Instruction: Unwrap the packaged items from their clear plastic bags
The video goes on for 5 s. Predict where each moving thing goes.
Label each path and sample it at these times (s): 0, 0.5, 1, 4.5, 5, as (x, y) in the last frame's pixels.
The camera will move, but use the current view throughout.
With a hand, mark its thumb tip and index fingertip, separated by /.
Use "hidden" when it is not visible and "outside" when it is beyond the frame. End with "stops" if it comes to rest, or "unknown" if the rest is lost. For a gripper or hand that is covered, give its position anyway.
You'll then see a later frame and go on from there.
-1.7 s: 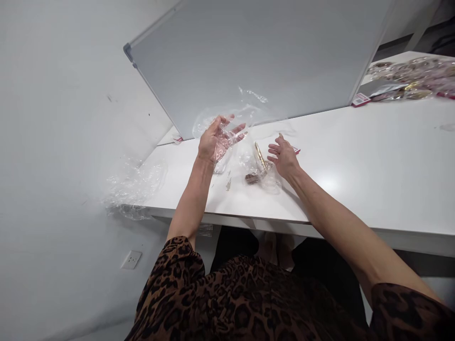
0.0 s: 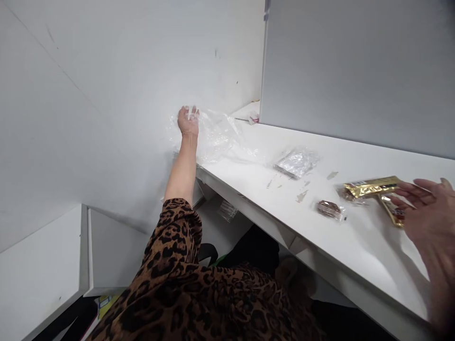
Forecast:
clear plastic bag: (210, 135) (207, 139) (203, 142) stops
small wrapped brown snack: (330, 209) (330, 209) (318, 204) hidden hidden
silver foil pouch: (296, 163) (296, 163) (296, 163) (339, 177) (345, 189)
clear plastic bag: (299, 160) (299, 160) (299, 160) (306, 208) (311, 213)

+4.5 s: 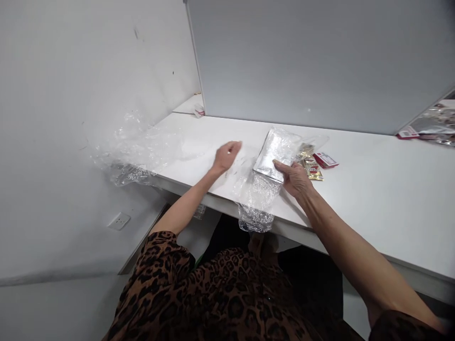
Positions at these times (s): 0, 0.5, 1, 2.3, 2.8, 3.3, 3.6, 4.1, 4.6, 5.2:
silver foil pouch: (276, 156) (283, 164) (283, 156) (279, 154) (270, 159) (265, 160) (277, 159) (289, 164) (294, 144) (298, 157)
clear plastic bag: (259, 188) (264, 191) (263, 191) (263, 194) (264, 195) (262, 193) (261, 192) (255, 184) (257, 167) (240, 171)
left hand: (240, 144)/(241, 147) (286, 162)/(282, 164) (279, 155)/(278, 154) (248, 138)/(257, 149) (259, 140)/(265, 146) (254, 140)/(266, 146) (250, 137)/(259, 130) (243, 129)/(253, 119) (247, 111)/(255, 97) (218, 136)/(224, 127)
right hand: (271, 163)/(281, 160) (299, 138)/(307, 136) (334, 138)/(340, 136) (287, 153)/(286, 149) (283, 153)/(285, 149) (273, 156)/(276, 141) (277, 153)/(285, 139) (291, 145)/(299, 133) (289, 157)/(298, 133) (319, 145)/(320, 141)

